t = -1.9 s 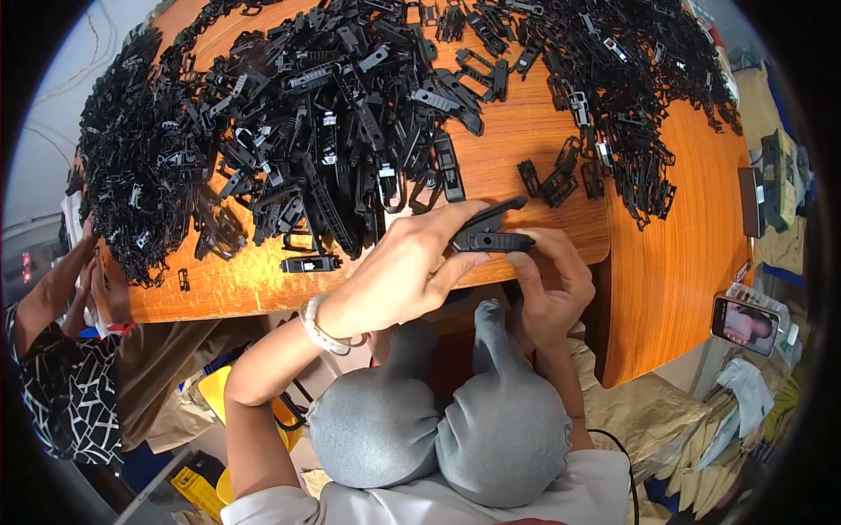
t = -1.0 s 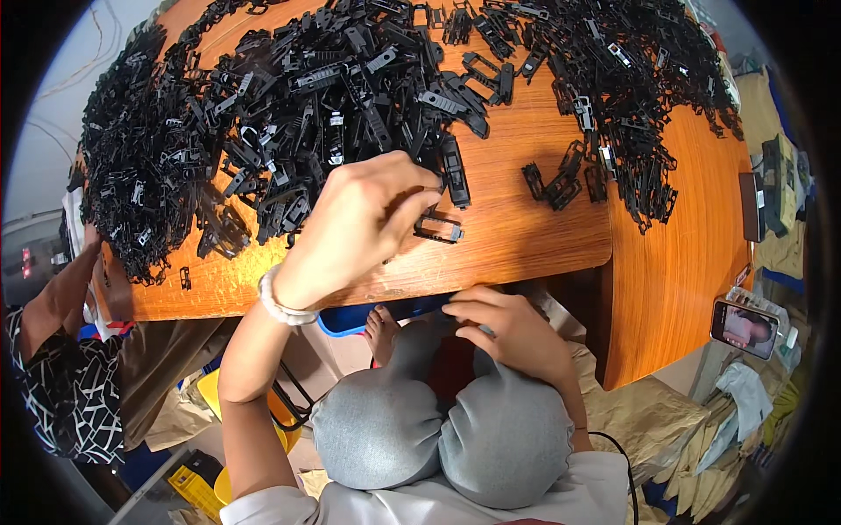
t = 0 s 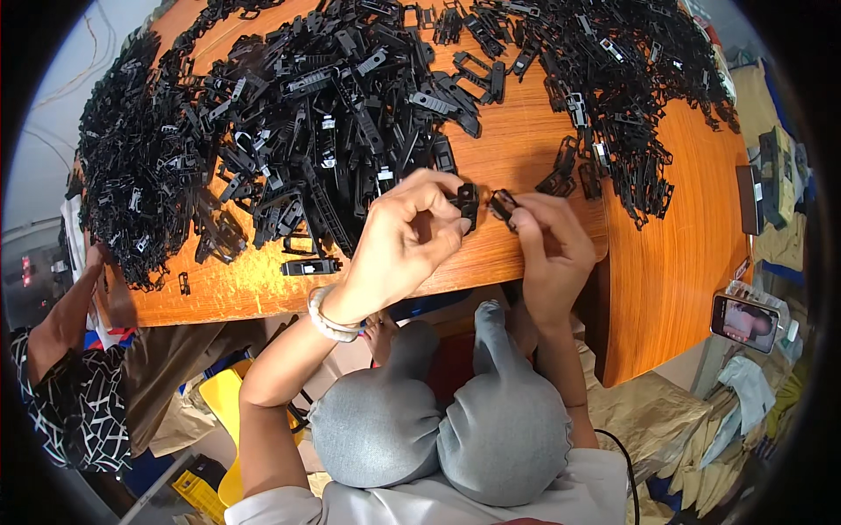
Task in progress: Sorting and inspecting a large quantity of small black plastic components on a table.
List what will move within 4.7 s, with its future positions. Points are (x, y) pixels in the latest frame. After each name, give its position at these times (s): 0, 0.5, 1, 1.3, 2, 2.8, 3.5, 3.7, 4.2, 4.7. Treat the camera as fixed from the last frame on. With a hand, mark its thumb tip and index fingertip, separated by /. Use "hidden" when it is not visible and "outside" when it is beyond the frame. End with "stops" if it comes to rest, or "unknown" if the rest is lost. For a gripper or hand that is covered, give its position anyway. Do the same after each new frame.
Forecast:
black plastic buckle frame: (467, 207) (471, 218) (483, 226) (501, 238) (536, 213) (544, 184) (499, 197) (496, 212) (558, 200) (517, 201)
small black plastic insert: (503, 206) (488, 225) (489, 229) hidden hidden hidden hidden hidden hidden hidden
black plastic buckle cover: hidden hidden hidden hidden hidden (495, 144) (478, 185) (478, 205) hidden hidden
long black plastic lever: (444, 157) (444, 157) (444, 157) (444, 157) (444, 157) (444, 157) (444, 157) (444, 157) (470, 202) (479, 281)
left hand: (462, 227)/(452, 224) (478, 230)/(489, 191) (479, 241)/(485, 205) (477, 241)/(491, 221) (468, 129)/(473, 114) (476, 158)/(484, 146) (514, 208)/(510, 202) (511, 231)/(506, 232) (448, 178)/(456, 160) (483, 150)/(489, 138)
right hand: (524, 212)/(523, 200) (514, 226)/(510, 210) (507, 229)/(505, 207) (508, 257)/(511, 232) (554, 227)/(547, 218) (570, 200)/(558, 189) (521, 219)/(524, 207) (520, 228)/(523, 208) (584, 218)/(577, 198) (539, 214)/(537, 192)

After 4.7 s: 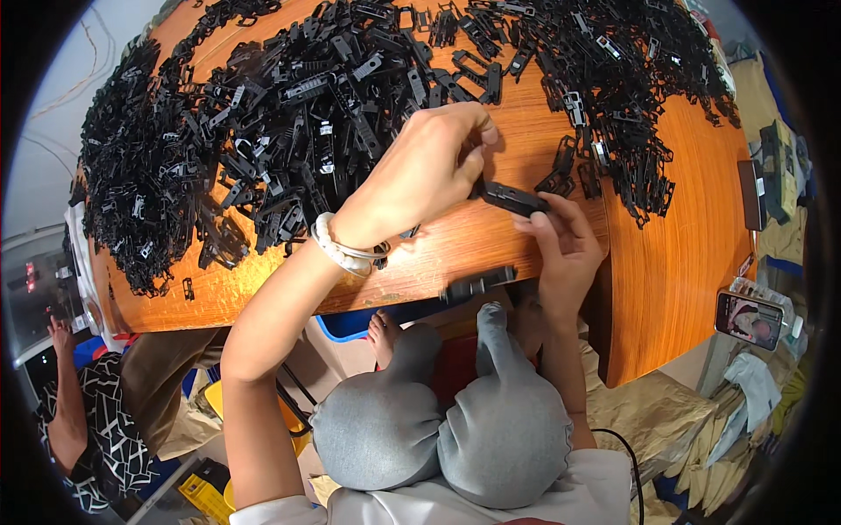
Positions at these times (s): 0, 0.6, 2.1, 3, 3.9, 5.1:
black plastic buckle frame: (515, 201) (520, 195) (524, 220) (502, 269) (471, 281) hidden
long black plastic lever: (477, 282) hidden hidden (435, 240) (467, 269) hidden
black plastic buckle frame: hidden (415, 210) (415, 210) (415, 210) (415, 210) (468, 217)
left hand: (479, 151)/(484, 138) (421, 282)/(432, 273) (402, 332)/(417, 324) (427, 274)/(442, 214) (477, 306)/(484, 253) (465, 230)/(458, 183)
right hand: (537, 214)/(535, 191) (544, 209)/(544, 188) (543, 237)/(549, 210) (536, 262)/(532, 235) (494, 283)/(498, 249) (578, 195)/(582, 177)

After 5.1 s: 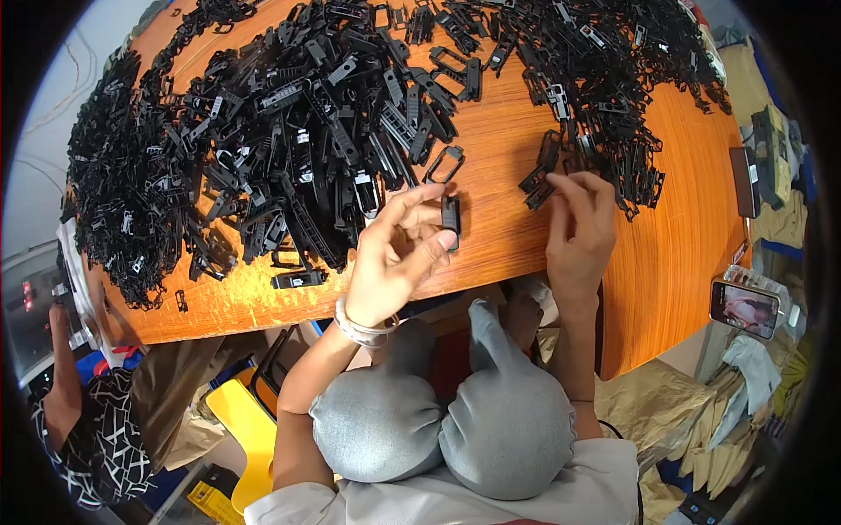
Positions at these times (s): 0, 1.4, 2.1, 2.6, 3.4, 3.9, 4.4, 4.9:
black plastic buckle frame: (451, 220) (457, 244) (451, 249) (452, 245) (490, 209) (493, 200) (518, 182) (490, 195)
small black plastic insert: (540, 196) (462, 236) (455, 246) hidden hidden hidden hidden hidden
black plastic buckle cover: (473, 79) (473, 79) (473, 79) (473, 79) (471, 49) (470, 31) (483, 156) (469, 183)
left hand: (449, 232)/(440, 185) (441, 216)/(466, 230) (441, 220)/(474, 234) (440, 218)/(463, 240) (493, 49)/(482, 39) (494, 56)/(461, 44) (471, 155)/(479, 188) (502, 211)/(502, 209)
right hand: (564, 192)/(568, 174) (492, 233)/(469, 222) (480, 236)/(459, 220) (487, 248)/(473, 228) (507, 224)/(506, 216) (504, 224)/(507, 212) (541, 189)/(530, 182) (518, 213)/(521, 200)

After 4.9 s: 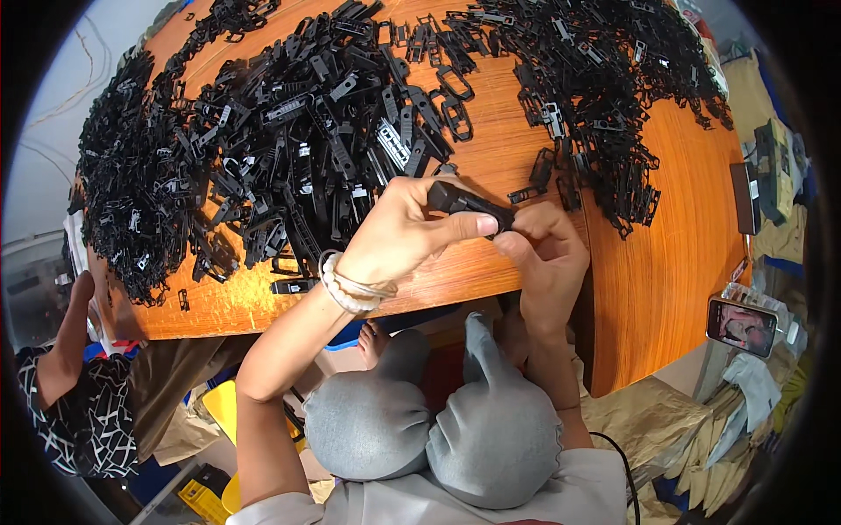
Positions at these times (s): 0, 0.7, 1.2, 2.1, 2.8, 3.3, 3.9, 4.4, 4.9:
black plastic buckle frame: (478, 211) (516, 218) (497, 234) (480, 235) (466, 254) (481, 332) hidden hidden hidden
long black plastic lever: hidden hidden (436, 159) (456, 215) (468, 240) hidden hidden hidden hidden
black plastic buckle frame: (437, 184) (437, 184) (437, 184) (437, 184) (437, 184) (437, 184) (437, 184) (488, 220) (519, 238)
small black plastic insert: (523, 194) (523, 194) (523, 194) (523, 194) (523, 194) (523, 194) (523, 194) (501, 219) hidden
left hand: (490, 227)/(491, 226) (391, 112)/(397, 106) (404, 153)/(411, 142) (425, 231)/(462, 193) (447, 266)/(461, 225) (407, 240)/(405, 231) (432, 223)/(441, 209) (471, 238)/(481, 202) (462, 254)/(477, 229)
right hand: (507, 230)/(510, 217) (543, 225)/(532, 208) (528, 232)/(520, 213) (510, 242)/(509, 212) (486, 260)/(496, 226) (490, 335)/(482, 310) (545, 218)/(542, 204) (515, 237)/(514, 226) (520, 256)/(527, 238)

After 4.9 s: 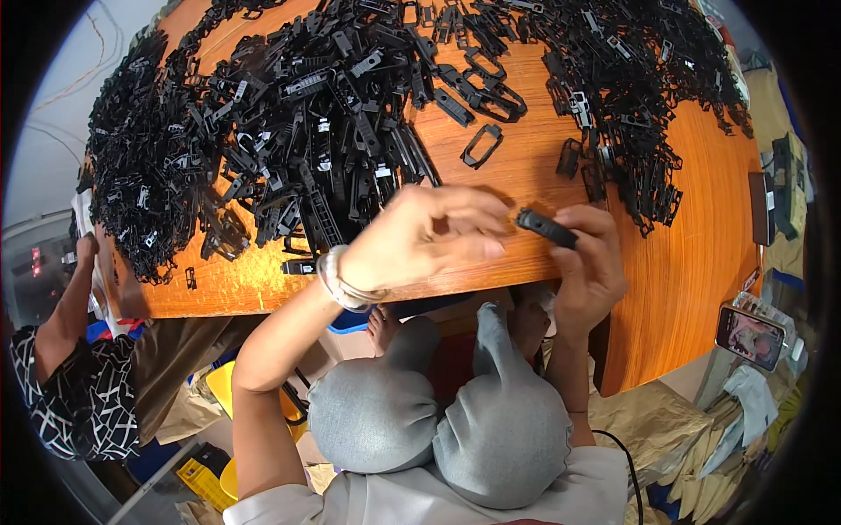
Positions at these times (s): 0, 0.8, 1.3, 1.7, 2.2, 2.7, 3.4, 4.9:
black plastic buckle frame: (545, 228) (523, 208) (530, 198) (531, 197) (539, 191) (522, 200) (542, 192) (492, 233)
black plastic buckle cover: hidden hidden (486, 48) (481, 42) (531, 174) (501, 187) hidden hidden
left hand: (486, 241)/(501, 217) (454, 28)/(461, 18) (465, 49)/(463, 39) (496, 54)/(471, 46) (526, 149)/(497, 208) (531, 211)/(530, 213) (419, 148)/(429, 137) (478, 253)/(483, 217)
right hand: (544, 247)/(552, 229) (537, 223)/(536, 220) (538, 225)/(544, 213) (534, 224)/(540, 214) (555, 208)/(555, 196) (540, 223)/(544, 218) (566, 213)/(557, 193) (524, 239)/(527, 207)

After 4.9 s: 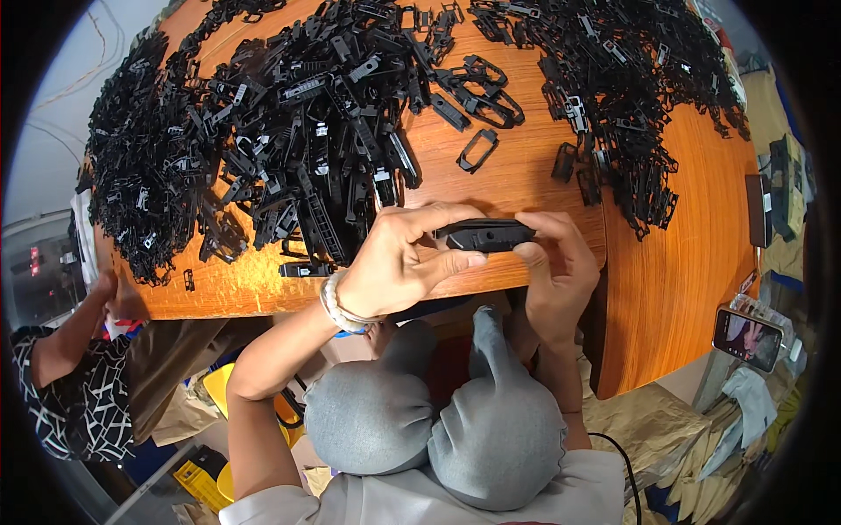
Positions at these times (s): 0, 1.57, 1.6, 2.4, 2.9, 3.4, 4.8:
black plastic buckle frame: (477, 150) (472, 189) (476, 193) (507, 202) (516, 193) (524, 175) (509, 183)
small black plastic insert: (564, 161) (528, 178) (522, 187) hidden hidden hidden hidden
black plastic buckle cover: hidden hidden hidden hidden (473, 91) (487, 160) hidden
left hand: (473, 256)/(478, 221) (460, 202)/(465, 162) (462, 211)/(468, 167) (426, 108)/(439, 92) (443, 87)/(451, 70) (483, 129)/(483, 179) (424, 59)/(443, 48)
right hand: (519, 243)/(521, 211) (533, 187)/(542, 165) (530, 197)/(539, 175) (521, 222)/(519, 212) (524, 219)/(523, 202) (546, 185)/(533, 175) (531, 199)/(523, 181)

